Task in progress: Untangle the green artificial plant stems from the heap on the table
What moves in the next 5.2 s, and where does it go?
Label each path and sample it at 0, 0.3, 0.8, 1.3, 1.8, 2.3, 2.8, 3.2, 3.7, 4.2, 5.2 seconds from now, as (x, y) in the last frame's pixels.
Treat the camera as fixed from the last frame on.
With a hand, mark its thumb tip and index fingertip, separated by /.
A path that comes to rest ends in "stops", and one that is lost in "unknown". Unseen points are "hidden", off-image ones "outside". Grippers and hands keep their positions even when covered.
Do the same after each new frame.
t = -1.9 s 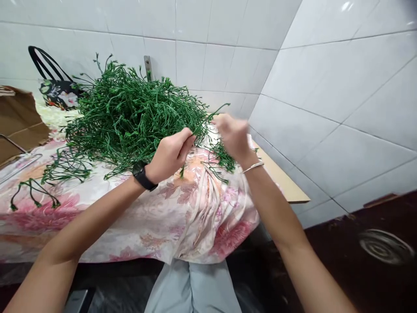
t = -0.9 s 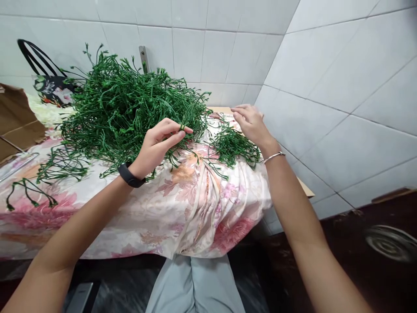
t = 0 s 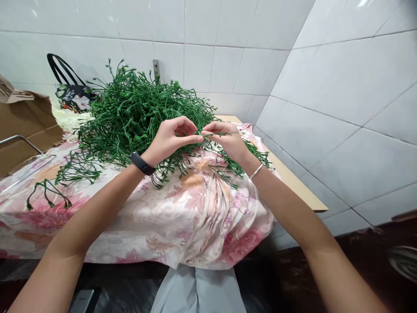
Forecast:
small green stem piece: hidden hidden hidden hidden hidden hidden hidden hidden (206, 147) (240, 106) hidden
left hand: (204, 142)/(197, 133) (195, 122)/(197, 135) (205, 145)/(187, 135) (199, 135)/(187, 134) (201, 139)/(188, 132) (197, 139)/(195, 143) (198, 142)/(193, 146) (199, 142)/(186, 147) (201, 148)/(184, 154) (196, 132)/(188, 142) (203, 144)/(196, 139)
right hand: (203, 135)/(203, 134) (205, 134)/(206, 136) (205, 136)/(202, 134) (210, 130)/(207, 126) (205, 135)/(201, 132) (201, 137)/(197, 133) (203, 138)/(200, 139) (201, 142)/(200, 144) (201, 139)/(219, 151) (245, 101)/(235, 115) (196, 141)/(191, 127)

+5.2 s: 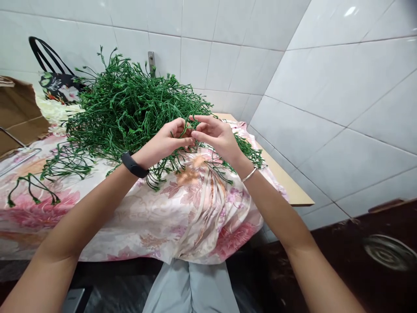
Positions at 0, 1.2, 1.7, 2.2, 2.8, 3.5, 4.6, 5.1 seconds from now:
branched green artificial plant stem: (173, 155) (174, 158) (181, 150) (171, 150) (172, 150) (178, 159) (269, 115) (221, 131)
small green stem piece: hidden hidden (200, 139) (242, 106) hidden hidden hidden hidden
left hand: (201, 138)/(193, 134) (198, 148)/(189, 155) (196, 139)/(189, 146) (188, 117)/(186, 130) (184, 107)/(192, 129) (202, 131)/(211, 127) (175, 104)/(182, 108) (196, 128)/(203, 127)
right hand: (193, 135)/(189, 121) (197, 140)/(200, 149) (203, 131)/(207, 144) (241, 99)/(230, 114) unknown

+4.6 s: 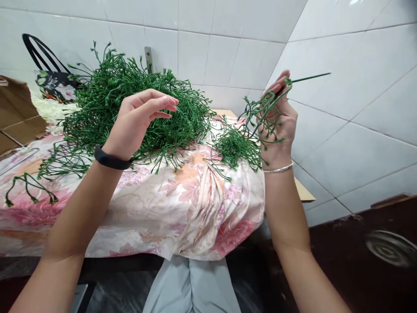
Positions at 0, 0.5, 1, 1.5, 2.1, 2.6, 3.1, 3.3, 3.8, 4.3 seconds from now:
branched green artificial plant stem: (267, 109) (218, 127) (213, 143) (189, 121) (191, 112) (259, 106) (175, 153) (173, 154) (175, 155) (180, 157)
left hand: (169, 99)/(177, 104) (191, 124)/(200, 123) (197, 152)/(199, 142) (175, 106)/(180, 111) (182, 107)/(187, 91) (123, 61)/(144, 77) (193, 142)/(195, 130) (190, 137)/(191, 133) (197, 144)/(196, 134) (195, 144)/(193, 146)
right hand: (284, 85)/(256, 96) (239, 100)/(227, 94) (245, 98)/(232, 83) (234, 105)/(226, 94) (199, 134)/(201, 116) (243, 99)/(229, 101) (198, 135)/(190, 129) (201, 131)/(195, 129) (192, 143)/(190, 138) (197, 138)/(196, 138)

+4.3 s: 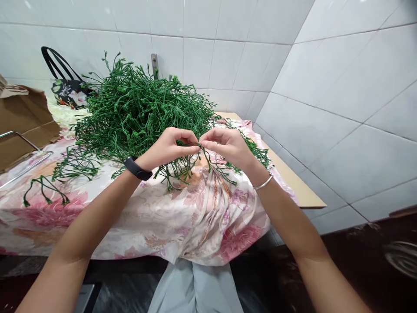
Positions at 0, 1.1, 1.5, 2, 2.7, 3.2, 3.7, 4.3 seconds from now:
branched green artificial plant stem: (186, 162) (189, 163) (185, 164) (183, 165) (164, 145) (178, 155) (180, 158) (182, 159)
left hand: (200, 149)/(199, 150) (200, 145)/(198, 144) (198, 145)/(199, 144) (200, 144)/(201, 146) (178, 123)/(179, 126) (188, 136)/(199, 129) (196, 145)/(204, 117) (196, 141)/(197, 143)
right hand: (203, 143)/(201, 143) (203, 148)/(203, 141) (201, 145)/(201, 141) (204, 143)/(204, 144) (228, 123)/(230, 123) (237, 126)/(232, 120) (198, 151)/(198, 136) (204, 139)/(203, 144)

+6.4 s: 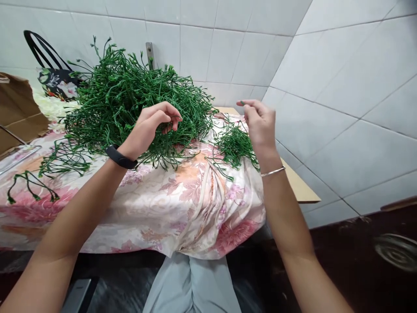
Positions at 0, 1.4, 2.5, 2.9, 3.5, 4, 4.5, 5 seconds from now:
branched green artificial plant stem: (167, 146) (184, 152) (181, 157) (180, 159) (184, 162) (190, 164) (190, 165) (177, 145)
left hand: (172, 117)/(180, 121) (198, 142)/(197, 127) (195, 142)/(194, 142) (196, 144)/(194, 148) (198, 142)/(199, 149) (200, 148)/(199, 152) (200, 142)/(197, 148) (186, 124)/(183, 120)
right hand: (236, 104)/(228, 107) (196, 140)/(198, 133) (193, 151)/(197, 144) (197, 147)/(198, 155) (203, 140)/(205, 153) (206, 141)/(213, 154) (221, 127)/(225, 144) (220, 157)/(226, 161)

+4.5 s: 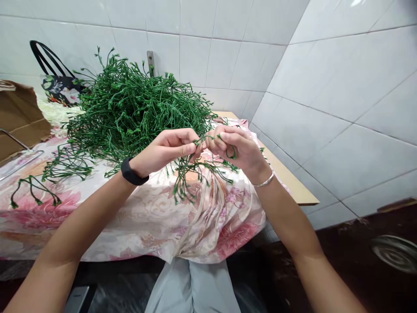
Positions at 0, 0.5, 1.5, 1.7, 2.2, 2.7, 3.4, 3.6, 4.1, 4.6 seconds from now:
branched green artificial plant stem: (191, 169) (177, 149) (193, 157) (192, 157) (187, 160) (183, 160) (183, 162) (185, 159) (174, 147) (174, 147)
left hand: (200, 147)/(198, 152) (187, 129)/(184, 126) (201, 148)/(200, 143) (201, 149)/(197, 144) (195, 148)/(196, 146) (198, 144)/(196, 148) (197, 146)/(193, 150) (198, 146)/(193, 152) (183, 121)/(186, 125) (184, 122)/(189, 122)
right hand: (220, 132)/(224, 149) (219, 160)/(225, 164) (204, 142)/(204, 143) (203, 140)/(203, 141) (198, 151)/(202, 150) (198, 148)/(200, 152) (199, 144)/(213, 152) (200, 143)/(215, 151) (205, 145)/(200, 147) (215, 159)/(211, 160)

